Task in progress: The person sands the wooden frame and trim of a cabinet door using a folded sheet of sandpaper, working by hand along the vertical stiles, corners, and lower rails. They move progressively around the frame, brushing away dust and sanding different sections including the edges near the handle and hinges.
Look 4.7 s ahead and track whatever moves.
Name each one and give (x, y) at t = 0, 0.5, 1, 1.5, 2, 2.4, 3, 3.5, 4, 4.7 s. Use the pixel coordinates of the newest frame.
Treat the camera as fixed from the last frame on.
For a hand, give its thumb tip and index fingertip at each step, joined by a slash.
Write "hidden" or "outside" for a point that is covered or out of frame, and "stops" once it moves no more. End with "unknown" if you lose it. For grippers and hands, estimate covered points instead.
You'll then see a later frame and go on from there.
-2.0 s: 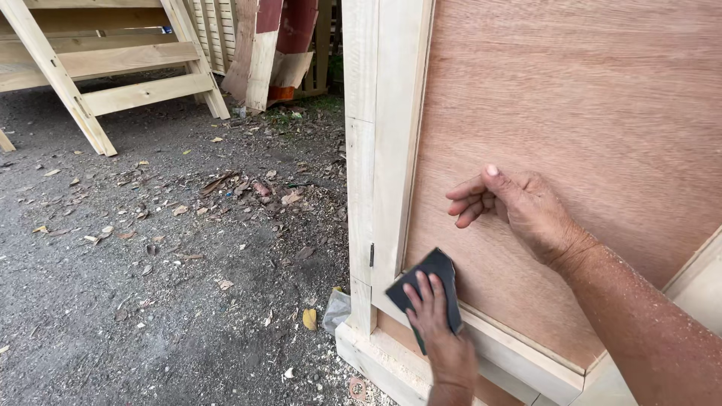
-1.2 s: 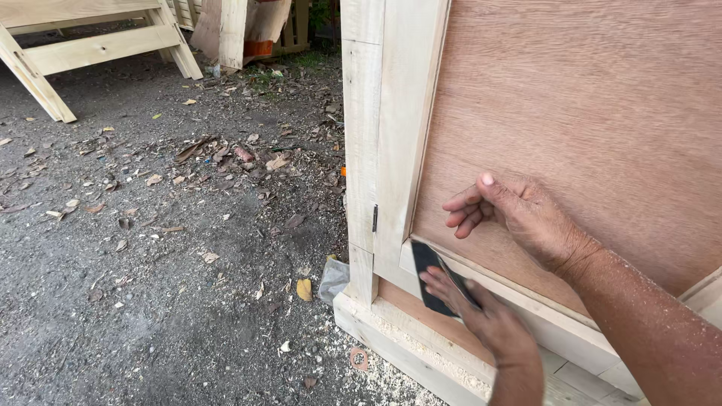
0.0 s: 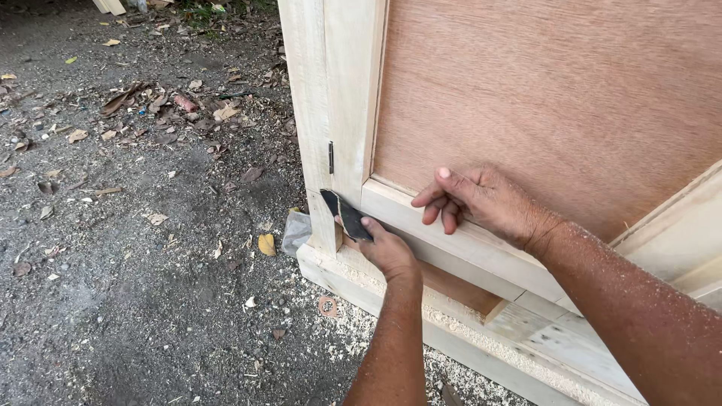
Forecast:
folded black sandpaper sheet: (346, 217) (328, 209) (326, 207) (366, 226) (379, 235) (385, 239) (415, 248) (430, 248) (448, 245) (437, 226)
left hand: (365, 217)/(372, 220) (349, 208)/(331, 209) (344, 206)/(328, 214) (386, 226)/(361, 222) (403, 241)/(391, 236) (415, 248)/(390, 242) (438, 254)/(400, 246) (454, 252)/(413, 240) (481, 257)/(434, 235) (479, 243)/(436, 217)
right hand: (436, 161)/(415, 205) (446, 190)/(422, 213) (447, 198)/(424, 215) (446, 198)/(424, 214) (441, 198)/(419, 219) (441, 203)/(422, 229) (442, 201)/(421, 223) (493, 216)/(476, 250) (508, 232)/(495, 264) (521, 220)/(513, 264)

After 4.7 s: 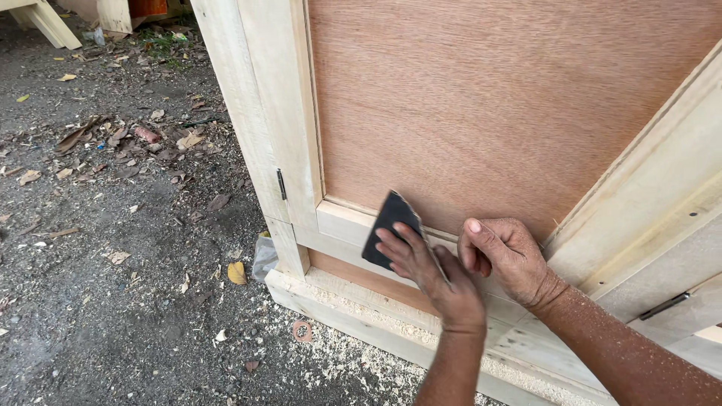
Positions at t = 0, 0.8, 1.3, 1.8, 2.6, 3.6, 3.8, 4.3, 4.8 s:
folded black sandpaper sheet: (397, 235) (386, 231) (476, 274) (488, 276) (456, 258) (418, 282) (327, 261) (344, 280) (375, 281)
left hand: (437, 247)/(396, 226) (441, 252)/(397, 229) (528, 293)/(493, 248) (497, 293)/(480, 244) (471, 272)/(454, 234) (430, 272)/(388, 271) (358, 259)/(377, 270) (366, 274)/(386, 280) (384, 265)/(398, 268)
right hand: (472, 221)/(471, 264) (494, 242)/(521, 259) (501, 255)/(492, 249) (610, 100)/(604, 122) (579, 83)/(571, 75) (597, 81)/(588, 70) (599, 95)/(599, 82) (571, 78)/(601, 80) (571, 85)/(569, 88)

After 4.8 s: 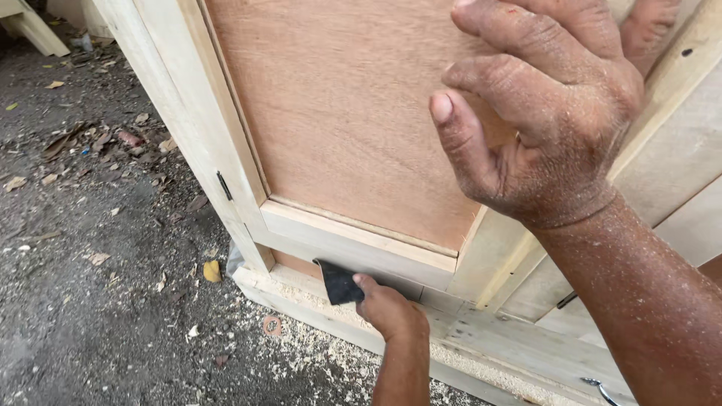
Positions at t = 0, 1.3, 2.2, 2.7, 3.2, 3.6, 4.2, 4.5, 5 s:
folded black sandpaper sheet: (340, 282) (385, 299) (408, 293) (387, 279) (426, 295) (462, 278) (452, 207) (453, 253) (480, 258)
left hand: (345, 267)/(365, 269) (392, 298)/(402, 308) (426, 290)/(438, 297) (417, 290)/(429, 292) (437, 294)/(438, 299) (493, 276)/(446, 251) (508, 250)/(479, 213) (489, 279)/(463, 239) (516, 285)/(484, 232)
right hand: (457, 94)/(462, 96) (492, 141)/(474, 103) (479, 157)/(466, 138) (469, 145)/(452, 124) (535, 133)/(498, 88) (521, 133)/(503, 53) (524, 133)/(525, 49) (636, 14)/outside outside

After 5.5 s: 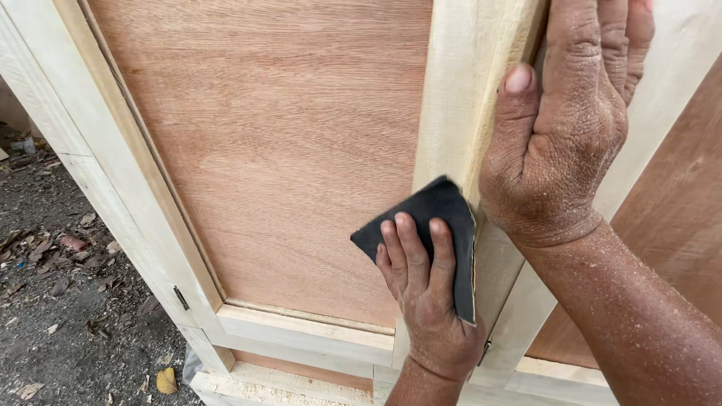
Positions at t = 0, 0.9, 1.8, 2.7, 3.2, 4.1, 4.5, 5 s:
folded black sandpaper sheet: (423, 237) (429, 53) outside outside outside (417, 224) (411, 294) (422, 268)
left hand: (459, 296)/(432, 247) (483, 114)/(470, 39) outside outside outside (448, 226)/(397, 200) (430, 293)/(391, 264) (440, 294)/(409, 257)
right hand: (522, 56)/outside outside outside outside outside (425, 93)/(379, 64) (435, 137)/(389, 116) (432, 140)/(393, 118)

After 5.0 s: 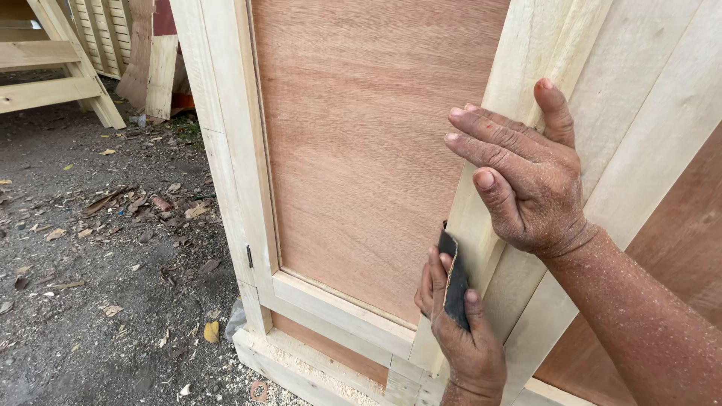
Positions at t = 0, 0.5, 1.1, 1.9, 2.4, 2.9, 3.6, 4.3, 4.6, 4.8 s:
folded black sandpaper sheet: (451, 276) (451, 276) (440, 315) (556, 5) outside (545, 55) (506, 141) (514, 116) (501, 151) (510, 122)
left hand: (463, 301)/(441, 266) (462, 308)/(439, 274) (467, 327)/(450, 289) (596, 72)/outside (683, 25)/outside (619, 82)/outside (544, 174)/(540, 95) (541, 164)/(545, 86) (545, 185)/(543, 106) (548, 164)/(543, 84)
right hand: (471, 167)/(447, 146) (480, 160)/(455, 148) (492, 161)/(472, 114) outside outside outside outside outside (684, 1)/outside outside

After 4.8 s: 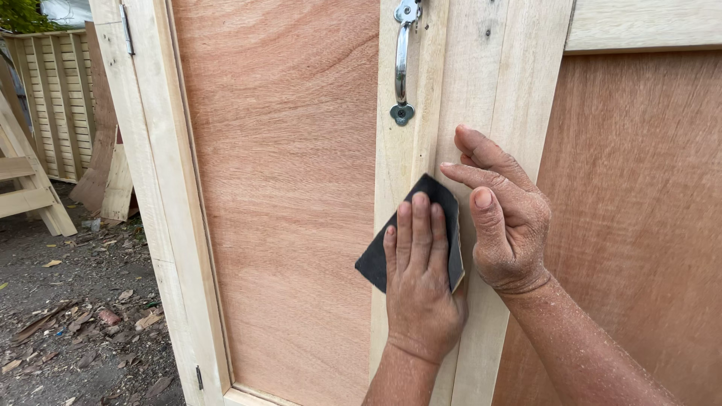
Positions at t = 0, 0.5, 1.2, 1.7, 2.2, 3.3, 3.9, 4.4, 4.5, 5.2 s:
folded black sandpaper sheet: (413, 237) (429, 126) (436, 138) (423, 195) (419, 228) (410, 290) (399, 358) (399, 322) (396, 331) (397, 241)
left hand: (449, 266)/(428, 211) (485, 146)/(450, 87) (506, 134)/(449, 72) (475, 209)/(431, 153) (452, 250)/(430, 194) (445, 324)/(426, 271) (433, 365)/(418, 317) (436, 337)/(414, 289) (436, 344)/(412, 295) (439, 272)/(409, 230)
right hand: (476, 185)/(448, 166) (512, 179)/(505, 117) (544, 176)/(527, 112) (533, 175)/(521, 117) (505, 184)/(475, 142) (459, 246)/(425, 227) (463, 244)/(427, 228) (465, 242)/(430, 226) (464, 244)/(429, 229) (465, 240)/(432, 218)

